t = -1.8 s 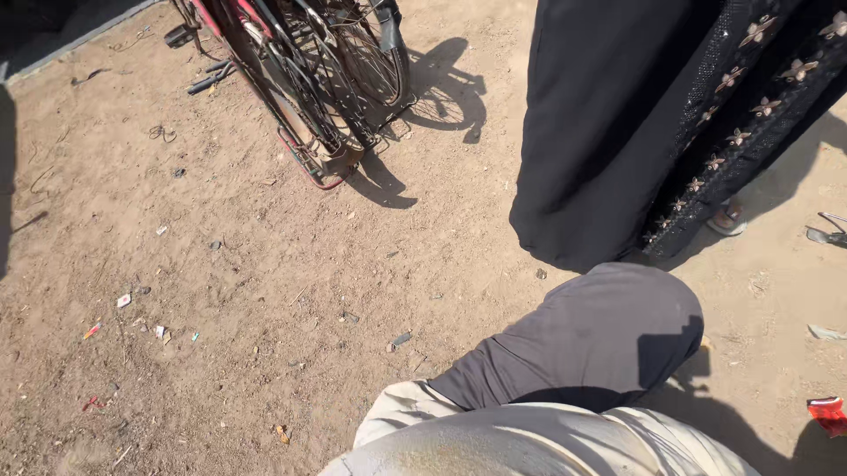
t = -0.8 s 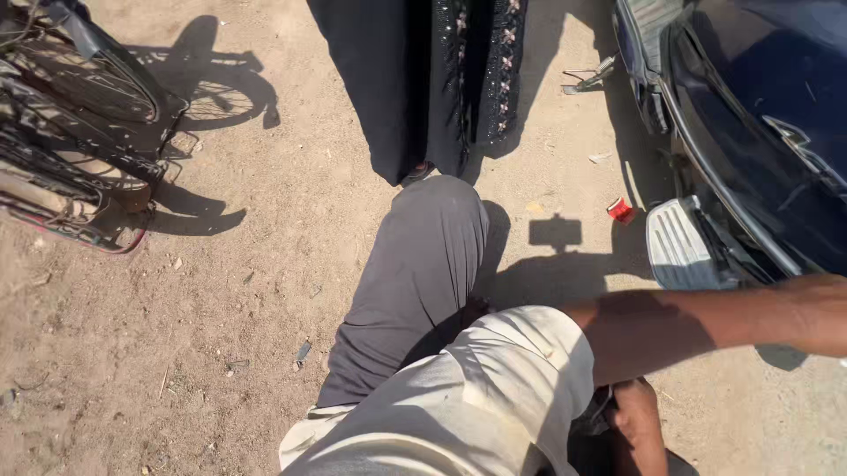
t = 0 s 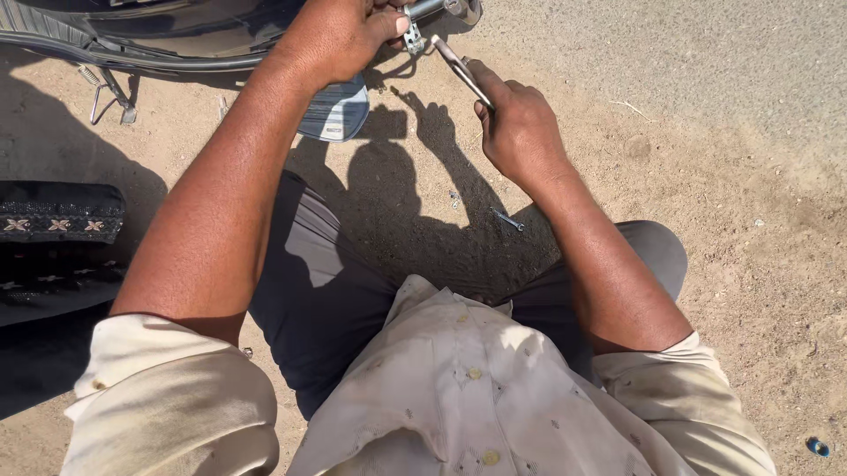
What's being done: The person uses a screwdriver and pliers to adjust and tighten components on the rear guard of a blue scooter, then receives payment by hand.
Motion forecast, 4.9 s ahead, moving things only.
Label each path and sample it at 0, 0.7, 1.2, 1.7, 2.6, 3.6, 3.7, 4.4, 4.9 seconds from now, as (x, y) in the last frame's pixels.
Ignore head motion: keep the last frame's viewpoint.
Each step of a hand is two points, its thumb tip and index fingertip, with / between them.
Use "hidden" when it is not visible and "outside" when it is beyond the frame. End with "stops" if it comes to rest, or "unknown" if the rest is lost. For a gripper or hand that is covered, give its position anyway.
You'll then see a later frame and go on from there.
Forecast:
metal pliers: (462, 71) (451, 50) (451, 46) (462, 62) (437, 55) (424, 64) (427, 64) (430, 60) (434, 65)
right hand: (475, 101)/(474, 62) (470, 70)/(476, 59) (465, 54)/(477, 46) (476, 82)/(489, 76) (465, 97)/(464, 39) (431, 81)/(444, 84) (431, 80)/(443, 83) (437, 83)/(451, 75) (456, 98)/(453, 61)

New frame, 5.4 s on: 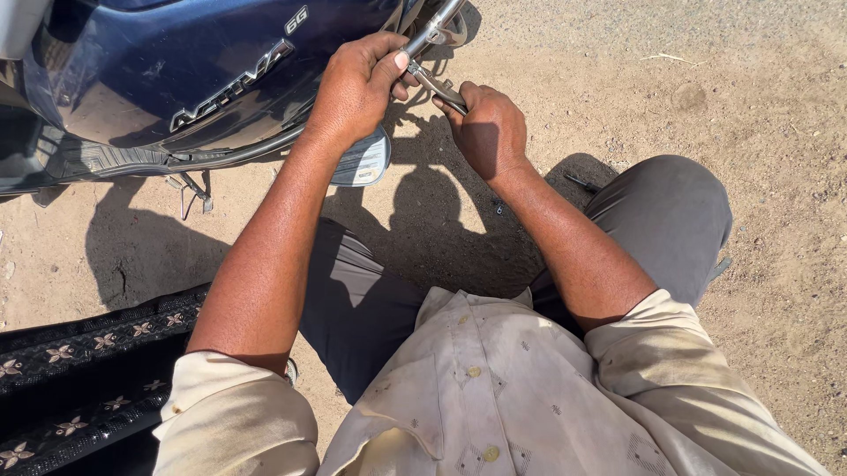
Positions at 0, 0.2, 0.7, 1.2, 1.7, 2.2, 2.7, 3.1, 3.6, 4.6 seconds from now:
metal pliers: (439, 90) (439, 92) (464, 63) (460, 58) (463, 98) (459, 66) (458, 55) (457, 55) (468, 50) (466, 47)
left hand: (401, 54)/(409, 46) (401, 54)/(409, 46) (403, 47)/(407, 49) (404, 48)/(406, 56) (405, 48)/(407, 53) (407, 53)/(411, 53) (410, 49)/(415, 57) (410, 50)/(414, 60) (414, 62)/(414, 51) (433, 76)/(420, 45)
right hand: (441, 105)/(463, 110) (442, 108)/(459, 113) (423, 87)/(421, 84) (419, 80)/(416, 78) (464, 132)/(461, 117) (485, 75)/(471, 47) (492, 57)/(492, 39) (484, 56)/(500, 36) (511, 43)/(516, 34) (496, 45)/(516, 28)

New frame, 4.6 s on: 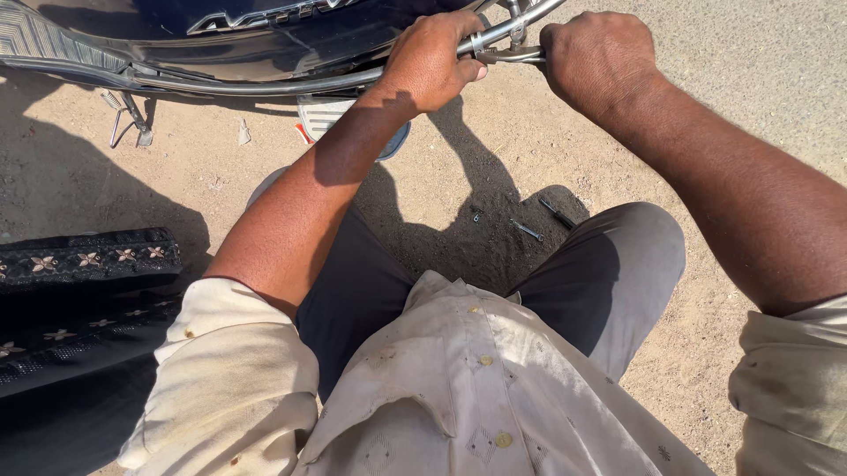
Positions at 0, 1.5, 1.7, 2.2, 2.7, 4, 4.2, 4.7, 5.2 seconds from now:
metal pliers: (516, 56) (527, 46) (529, 48) (560, 46) (548, 31) (542, 28) (546, 30) (539, 30) (538, 29)
perforated metal clamp: (476, 45) (460, 39) (463, 40) (474, 44) (480, 32) (490, 20) (495, 20) (495, 20) (502, 23)
left hand: (483, 71)/(478, 39) (466, 40)/(464, 27) (467, 36)/(469, 24) (468, 32)/(473, 26) (475, 20)/(480, 15) (507, 41)/(488, 15) (511, 41)/(496, 11) (509, 33)/(496, 9) (496, 33)/(501, 11)
right hand: (547, 62)/(565, 54) (464, 54)/(464, 52) (465, 56)/(465, 53) (510, 49)/(522, 28) (497, 43)/(499, 32) (494, 41)/(496, 33) (497, 39)/(502, 29) (489, 42)/(494, 32) (488, 45)/(492, 37)

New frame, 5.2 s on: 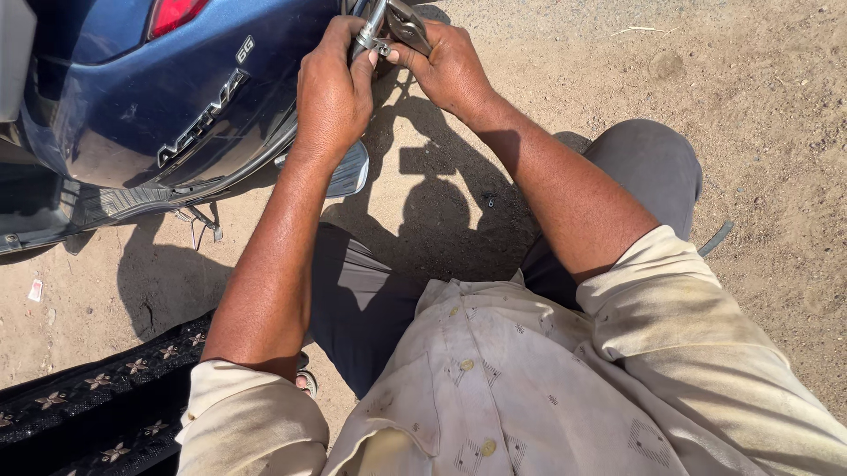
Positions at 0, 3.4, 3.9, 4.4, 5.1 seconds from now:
metal pliers: (408, 28) (511, 272) (511, 272) (511, 272) hidden
left hand: (369, 52)/(362, 33) (369, 46)/(373, 57) (363, 49)/(360, 46) (373, 63)/(361, 26) (362, 55)/(357, 33)
right hand: (387, 58)/(392, 47) (399, 50)/(402, 49) (391, 51)/(398, 46) (381, 67)/(390, 45) (373, 65)/(372, 46)

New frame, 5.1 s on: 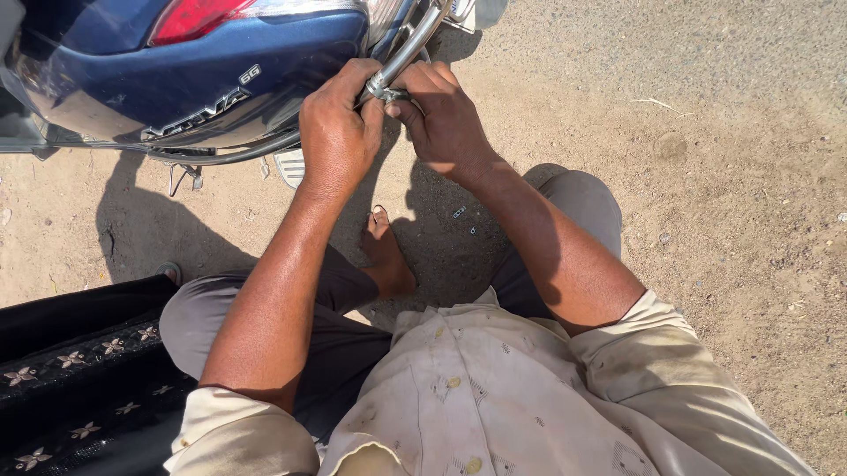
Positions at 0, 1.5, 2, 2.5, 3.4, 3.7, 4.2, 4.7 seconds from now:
perforated metal clamp: (380, 90) (381, 95) (373, 98) (378, 94) (370, 105) (375, 100) (367, 107) (372, 101)
left hand: (379, 94)/(378, 74) (378, 104)/(367, 81) (377, 108)/(364, 85) (389, 106)/(378, 78) (380, 101)/(369, 89) (386, 96)/(375, 80) (374, 107)/(361, 84) (378, 92)/(363, 89)
right hand: (387, 109)/(390, 87) (390, 112)/(391, 77) (384, 123)/(395, 90) (382, 126)/(387, 90) (382, 119)/(385, 82) (382, 130)/(381, 83) (389, 107)/(387, 92) (381, 115)/(382, 87)

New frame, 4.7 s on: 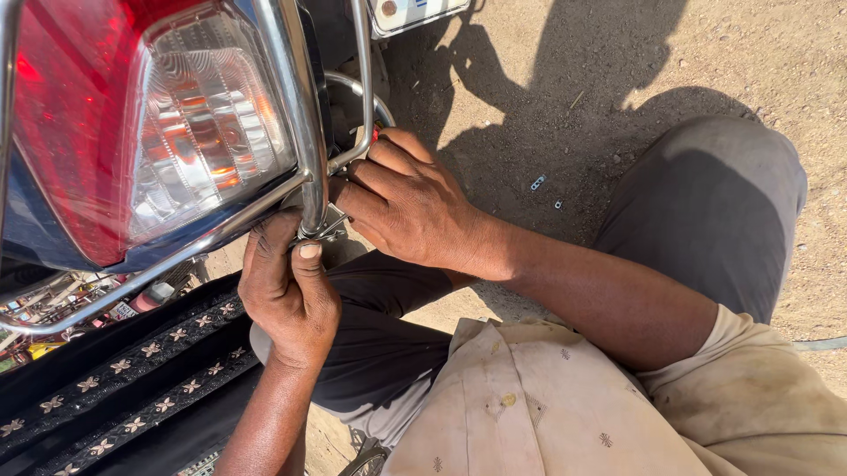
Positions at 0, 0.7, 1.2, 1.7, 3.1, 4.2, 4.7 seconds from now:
red-handled screwdriver: (355, 182) (351, 206) (351, 209) (341, 203) (340, 218) (339, 209) (337, 201)
left hand: (309, 231)/(303, 215) (318, 242)/(307, 212) (325, 235)/(299, 204) (305, 236)/(307, 184) (333, 247)/(308, 187) (306, 239)/(300, 206) (309, 234)/(304, 200)
right hand: (346, 214)/(330, 190) (333, 252)/(330, 197) (344, 241)/(337, 177) (336, 254)/(329, 219) (329, 244)/(320, 207) (321, 241)/(335, 204) (323, 232)/(330, 187)

